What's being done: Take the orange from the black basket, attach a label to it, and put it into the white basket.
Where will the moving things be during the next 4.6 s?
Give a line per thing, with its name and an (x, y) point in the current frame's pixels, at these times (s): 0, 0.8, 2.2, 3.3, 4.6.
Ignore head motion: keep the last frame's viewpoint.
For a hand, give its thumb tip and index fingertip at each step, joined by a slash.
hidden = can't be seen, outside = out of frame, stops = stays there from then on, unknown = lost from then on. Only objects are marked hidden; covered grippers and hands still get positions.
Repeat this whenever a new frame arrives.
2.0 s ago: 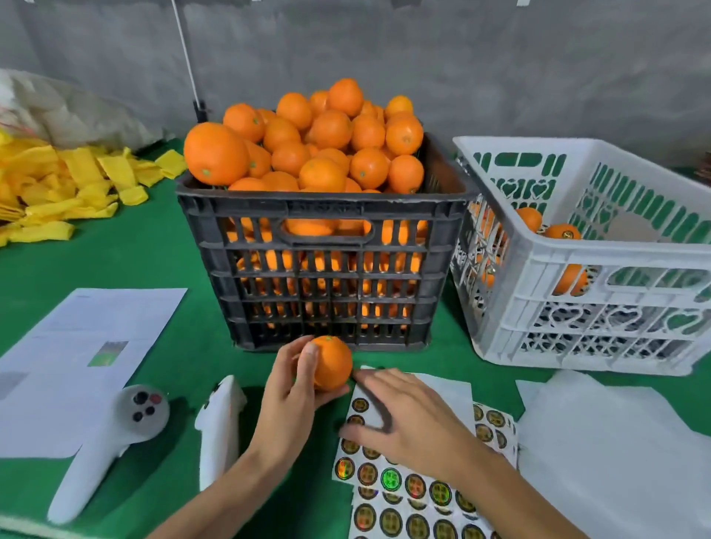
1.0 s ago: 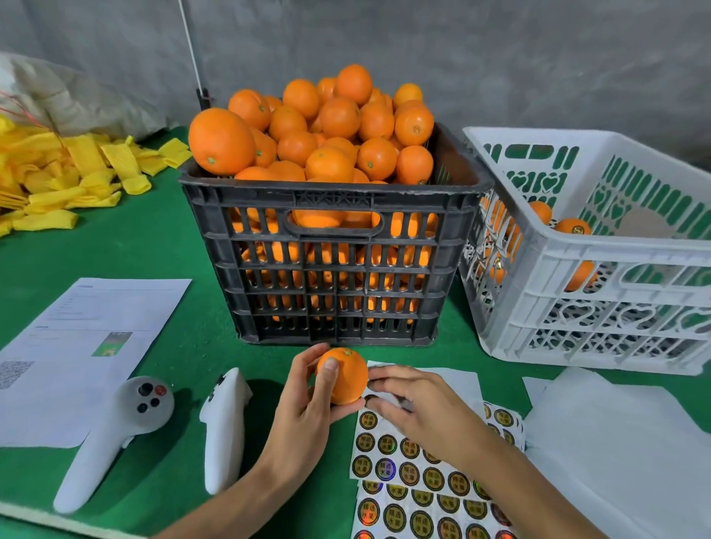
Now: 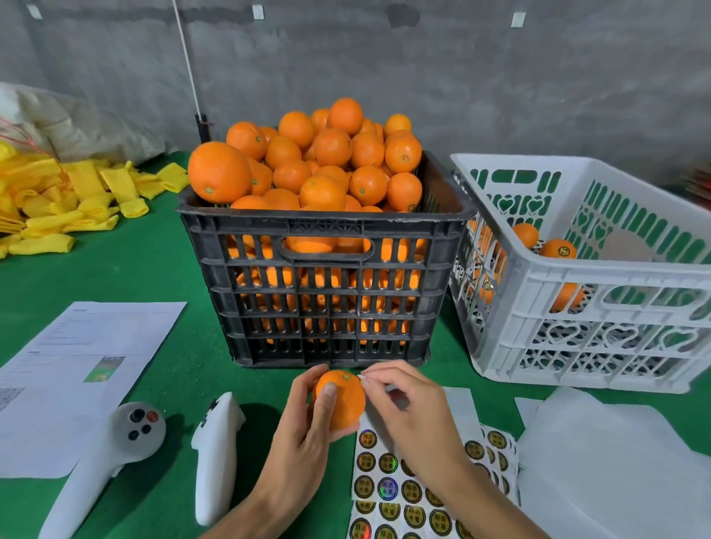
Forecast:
orange: (340, 399) (604, 172) hidden hidden hidden
orange: (322, 194) hidden (342, 399) (334, 401) (333, 399)
left hand: (326, 385)/(334, 367) (354, 184)/(338, 158) (337, 380)/(339, 372) (328, 384)/(333, 375) (325, 382)/(332, 375)
right hand: (366, 379)/(358, 382) (591, 197)/(617, 146) (358, 454)/(363, 416) (360, 441)/(363, 418) (359, 438)/(360, 423)

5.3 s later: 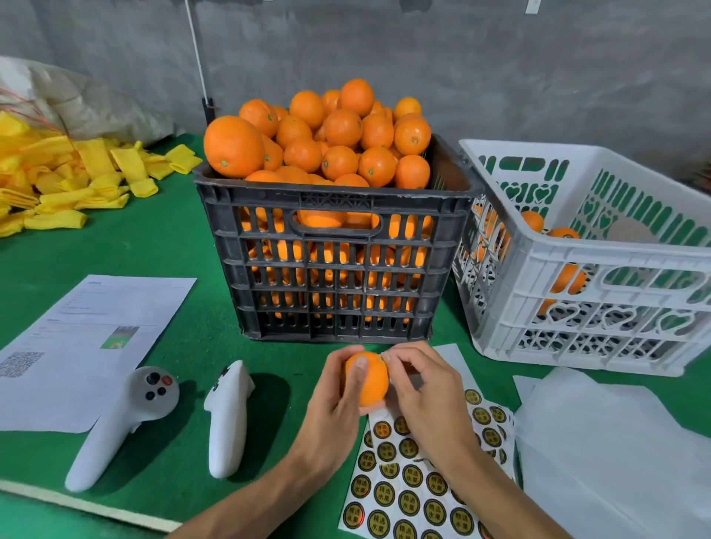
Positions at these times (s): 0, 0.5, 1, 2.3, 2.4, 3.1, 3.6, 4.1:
orange: (366, 378) (504, 216) (562, 202) hidden hidden hidden hidden hidden
orange: (233, 146) (233, 146) (225, 150) (425, 380) (425, 380) (424, 381) (492, 324) (592, 194)
sheet of round stickers: (420, 406) (420, 406) hidden (429, 412) (428, 412) (429, 414) (455, 424) (455, 424)
left hand: (359, 357)/(368, 352) (488, 188)/(505, 188) (286, 161)/(276, 142) (444, 405)/(445, 359) (444, 405)/(447, 360) (442, 405)/(443, 356) (506, 359)/(502, 284) (581, 202)/(587, 107)
right hand: (392, 355)/(383, 359) (475, 251)/(539, 192) (533, 215)/(534, 188) (464, 408)/(459, 388) (465, 402)/(458, 391) (460, 404)/(458, 399) (511, 302)/(498, 309) (601, 182)/(617, 153)

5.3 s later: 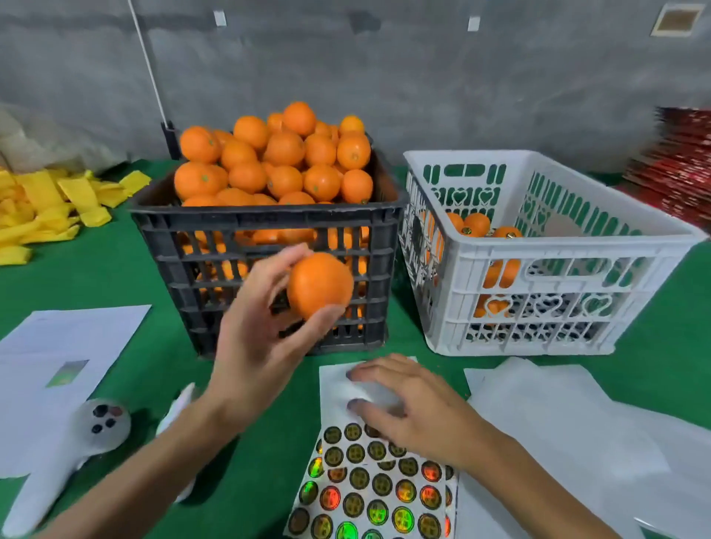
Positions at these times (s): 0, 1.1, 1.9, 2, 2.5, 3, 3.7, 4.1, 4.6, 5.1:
orange: (320, 286) (324, 385) (327, 386) (327, 386) (329, 386) (328, 386) (327, 385) (328, 385) (346, 244) (479, 164)
sheet of round stickers: (372, 413) (367, 411) (364, 409) (363, 408) (366, 413) (362, 411) (358, 409) (361, 400) stops
left hand: (334, 314)/(310, 255) (322, 379)/(320, 356) (324, 385)/(321, 358) (324, 386)/(321, 359) (326, 386)/(322, 358) (325, 384)/(322, 358) (326, 386)/(323, 358) (328, 383)/(324, 357) (367, 260)/(344, 213) (436, 181)/(423, 118)
right hand: (352, 401)/(346, 372) (346, 442)/(344, 432) (349, 432)/(337, 426) (348, 434)/(337, 426) (347, 436)/(334, 424) (340, 468)/(338, 428) (350, 431)/(344, 434) (370, 394)/(365, 402) (382, 229)/(365, 228) (460, 159)/(480, 122)

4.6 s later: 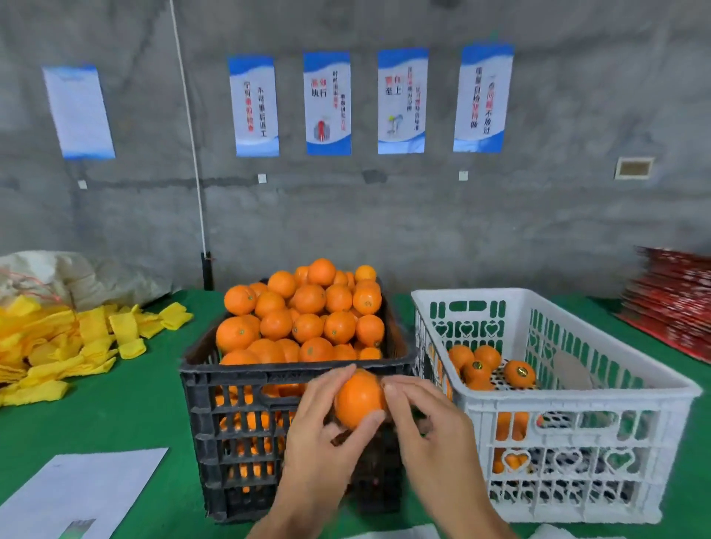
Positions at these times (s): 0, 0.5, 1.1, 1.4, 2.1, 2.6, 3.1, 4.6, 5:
orange: (360, 400) (470, 328) hidden hidden hidden hidden hidden hidden hidden
orange: hidden hidden (285, 329) (332, 491) outside outside (363, 474) hidden hidden
orange: (235, 336) (235, 336) (235, 336) (235, 336) (235, 336) (235, 336) (235, 336) (289, 379) outside
left hand: (379, 417)/(358, 371) (435, 342)/(420, 291) (308, 342)/(287, 308) (365, 517)/(345, 457) outside/(348, 517) outside/(354, 525) (394, 510)/(381, 435) (311, 388)/(287, 346) outside/(344, 520)
right hand: (391, 389)/(376, 385) (452, 325)/(466, 294) (385, 405)/(377, 388) outside outside outside (390, 465)/(379, 463) outside outside

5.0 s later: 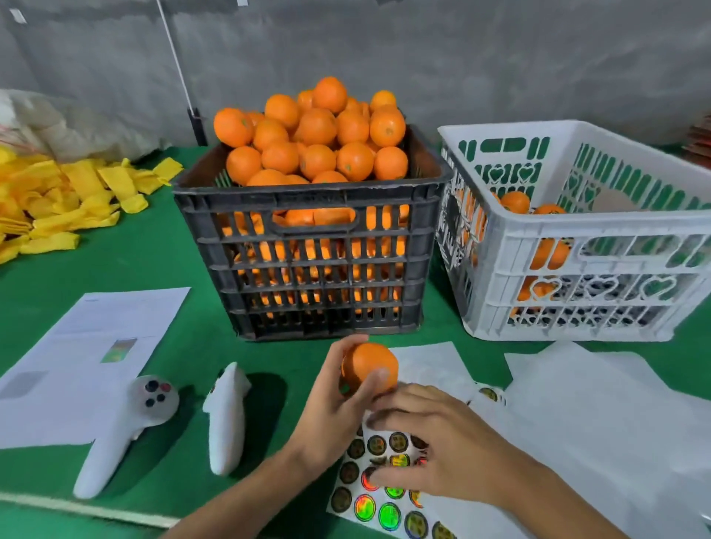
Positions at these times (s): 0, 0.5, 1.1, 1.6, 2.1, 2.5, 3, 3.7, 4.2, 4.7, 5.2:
orange: (370, 368) (361, 368) (362, 369) (393, 341) (508, 136) (540, 187) hidden hidden hidden hidden hidden
orange: hidden hidden hidden hidden hidden hidden hidden (430, 154) (423, 168) (422, 176) (498, 154)
orange: (268, 181) (268, 181) (268, 181) (268, 181) (268, 181) (268, 181) (268, 181) (268, 181) (268, 181) (268, 181) (270, 142)
sheet of round stickers: (417, 400) (412, 395) (415, 391) (413, 347) stops
round holographic sticker: hidden hidden hidden (407, 338) (449, 270) (481, 218) (519, 157) (451, 141) (463, 145) (462, 160) hidden
left hand: (383, 373)/(368, 339) (370, 369)/(361, 343) (367, 371)/(360, 342) (397, 344)/(388, 311) (501, 132)/(498, 127) (348, 175)/(338, 172) (350, 190)/(335, 163) (451, 188)/(434, 113) (443, 202)/(428, 127) (434, 213)/(422, 140) (391, 148)/(382, 123)
right hand: (371, 471)/(363, 424) (369, 448)/(360, 426) (379, 448)/(369, 441) (413, 338)/(406, 327) (481, 168)/(514, 120) (549, 175)/(547, 143) (557, 159)/(561, 127) (499, 138)/(500, 97) (497, 160)/(512, 114) (460, 169)/(503, 104) (470, 151)/(504, 114)

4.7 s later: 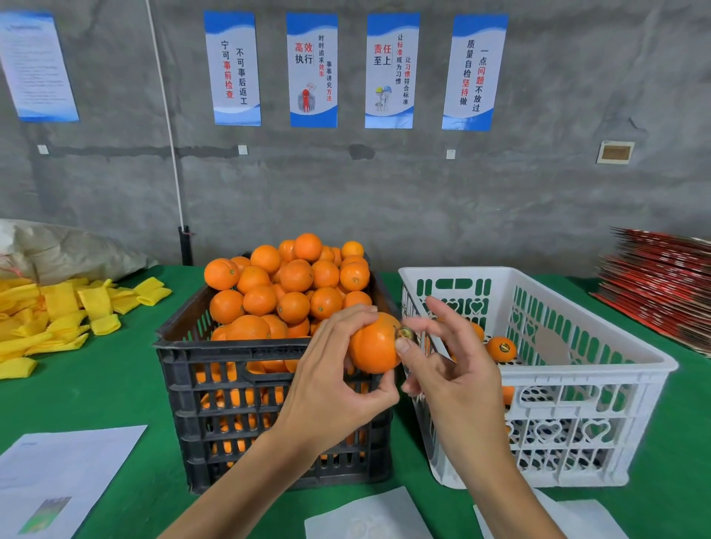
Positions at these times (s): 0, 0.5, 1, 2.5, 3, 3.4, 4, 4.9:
orange: (375, 342) (435, 324) hidden hidden hidden hidden hidden hidden
orange: (248, 331) (252, 305) (258, 273) (350, 529) (350, 530) (347, 531) outside outside
sheet of round stickers: (367, 519) (367, 519) (367, 519) outside outside outside outside outside
left hand: (388, 372)/(374, 316) (352, 314)/(345, 292) (286, 287)/(266, 248) outside/(363, 489) outside/(365, 489) outside/(361, 486) outside/(375, 494) outside/(372, 494)
right hand: (403, 345)/(431, 296) (413, 323)/(437, 293) (428, 349)/(418, 335) outside outside outside outside outside

